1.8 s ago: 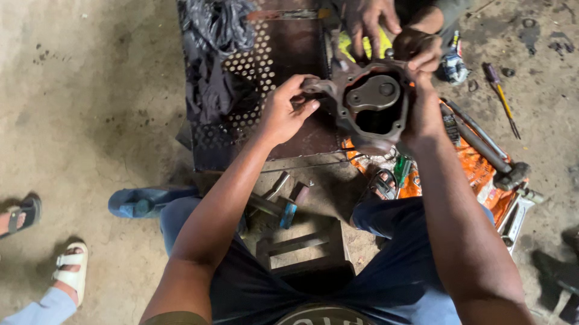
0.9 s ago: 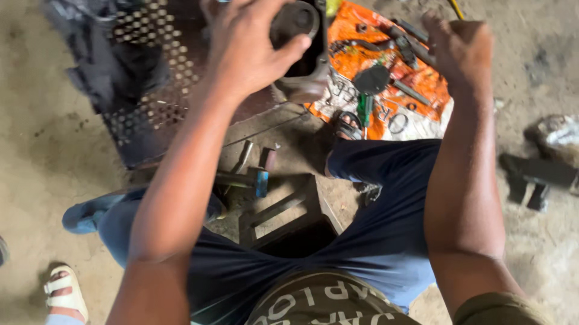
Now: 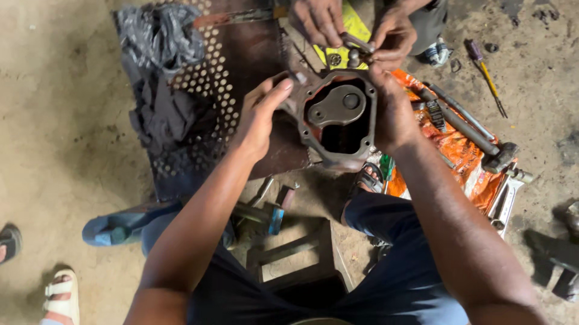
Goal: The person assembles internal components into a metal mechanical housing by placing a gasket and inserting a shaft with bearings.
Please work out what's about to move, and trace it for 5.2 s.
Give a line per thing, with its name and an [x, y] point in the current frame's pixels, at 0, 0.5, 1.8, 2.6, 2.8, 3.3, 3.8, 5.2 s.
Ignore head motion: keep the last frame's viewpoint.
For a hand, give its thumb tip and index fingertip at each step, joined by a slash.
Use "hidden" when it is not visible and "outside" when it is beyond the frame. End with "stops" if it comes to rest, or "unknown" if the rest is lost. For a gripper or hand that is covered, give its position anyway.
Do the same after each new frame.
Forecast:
cast metal housing with shaft: [337, 110] [340, 101] [317, 94] [270, 113] [275, 118] [311, 98] [334, 86] [341, 97]
left hand: [285, 88]/[292, 79] [320, 95]/[304, 93] [296, 100]/[286, 79] [246, 116]/[227, 92] [245, 126]/[236, 84] [287, 103]/[269, 67] [311, 99]/[295, 68] [282, 77]/[272, 55]
right hand: [379, 67]/[343, 79] [358, 79]/[341, 74] [342, 92]/[367, 62] [281, 142]/[309, 98] [282, 154]/[313, 103] [313, 125]/[360, 71] [335, 114]/[369, 60] [354, 112]/[400, 50]

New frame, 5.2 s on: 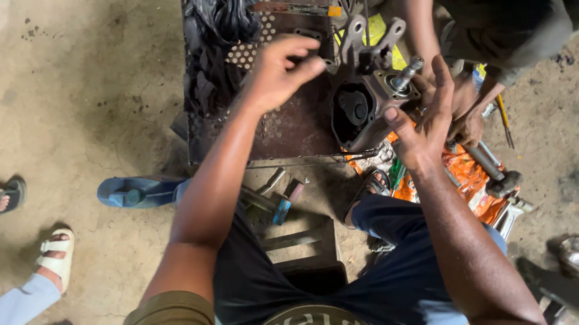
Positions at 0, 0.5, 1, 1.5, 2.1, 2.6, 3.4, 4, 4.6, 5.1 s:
thin square gasket: hidden hidden hidden hidden [283, 58] [292, 94] [279, 104] [281, 114] [285, 122] [293, 128]
left hand: [318, 68]/[312, 46] [246, 70]/[226, 48] [265, 93]/[243, 74] [302, 61]/[300, 50] [282, 52]/[271, 49] [281, 97]/[274, 88] [273, 110]/[280, 93] [280, 116]/[289, 99] [267, 106]/[282, 101] [279, 117]/[290, 102]
right hand: [385, 110]/[438, 61] [416, 94]/[427, 60] [545, 73]/[525, 73] [499, 176]/[484, 200] [486, 130]/[490, 142] [335, 130]/[365, 79] [284, 123]/[292, 84] [278, 137]/[295, 84] [298, 120]/[303, 95] [307, 118]/[311, 109]

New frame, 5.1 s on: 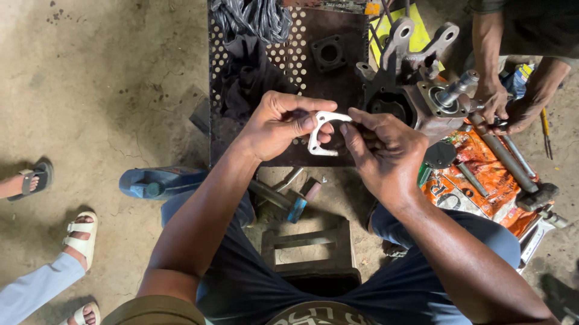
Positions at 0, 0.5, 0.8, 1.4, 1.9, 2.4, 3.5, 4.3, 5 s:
thin square gasket: [330, 134] [443, 102] [460, 90] [447, 90] [443, 91] [444, 87] [439, 92] stops
left hand: [317, 120]/[330, 106] [412, 83]/[422, 69] [439, 76]/[438, 71] [427, 88]/[416, 77] [428, 115]/[417, 75] [430, 117]/[417, 77] [409, 88]/[411, 78] [421, 109]/[407, 78] [424, 126]/[412, 79]
right hand: [347, 126]/[352, 116] [469, 84]/[473, 74] [469, 74]/[471, 64] [440, 90]/[440, 80] [439, 94]/[436, 83] [445, 123]/[442, 91] [444, 127]/[440, 96] [445, 125]/[441, 93] [447, 123]/[442, 91]

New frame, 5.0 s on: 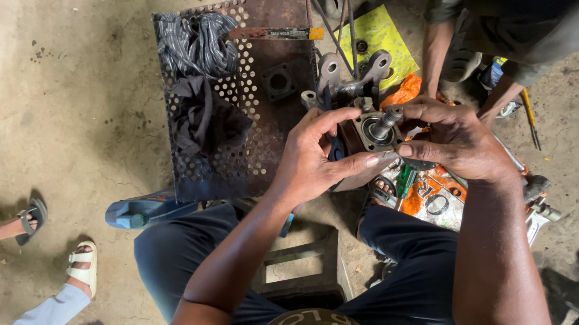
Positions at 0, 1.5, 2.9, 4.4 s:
square metal cover plate with round hole: [278, 82] [278, 82] [262, 100] [265, 100]
left hand: [374, 162]/[358, 113] [321, 128]/[321, 111] [252, 109]/[240, 82] [246, 108]/[244, 88]
right hand: [404, 148]/[395, 116] [407, 149]/[408, 109] [422, 136]/[418, 106] [418, 137]/[411, 98]

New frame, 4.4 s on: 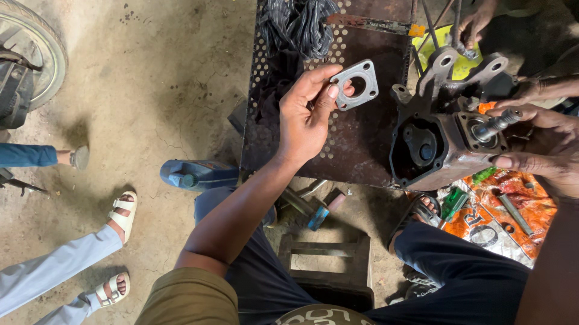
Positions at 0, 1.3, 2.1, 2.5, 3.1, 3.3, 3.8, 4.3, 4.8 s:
cast metal housing with shaft: [445, 135] [432, 143] [419, 164] [428, 155] [431, 148] [424, 153] [441, 112] [471, 132] [416, 131]
thin square gasket: [481, 133] [471, 136] hidden hidden hidden hidden hidden [535, 145] [460, 124]
square metal cover plate with round hole: [355, 85] [352, 98] [396, 141] [414, 133] [544, 150] [554, 156] [548, 182] outside [491, 77]
left hand: [335, 88]/[338, 70] [344, 91]/[341, 78] [376, 126]/[375, 126] [395, 123]/[393, 108] [499, 141]/[512, 120] [512, 146]/[528, 124] [533, 166]/[541, 146] [551, 188]/[569, 155] [471, 73]/[485, 38]
right hand: [495, 155]/[494, 116] [482, 167]/[476, 154] [473, 196]/[469, 183] [476, 188]/[478, 170] [457, 141]/[458, 108] [444, 136]/[447, 101] [443, 156]/[444, 106] [566, 185]/[469, 101] [439, 141]/[439, 105]

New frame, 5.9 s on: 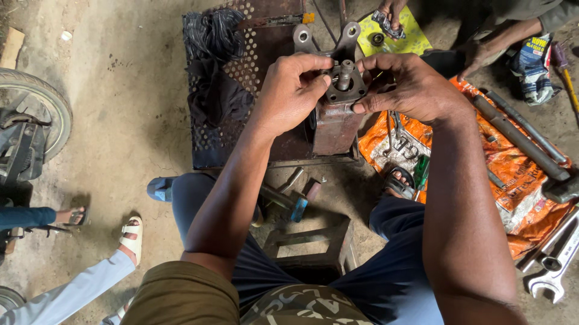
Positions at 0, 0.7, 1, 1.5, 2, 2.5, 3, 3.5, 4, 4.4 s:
left hand: [328, 78]/[330, 60] [343, 114]/[332, 68] [338, 111]/[329, 73] [336, 104]/[332, 74] [334, 105]/[326, 74] [334, 105]/[327, 74] [330, 105]/[325, 78] [332, 107]/[327, 79] [337, 111]/[328, 81] [321, 111]/[325, 68]

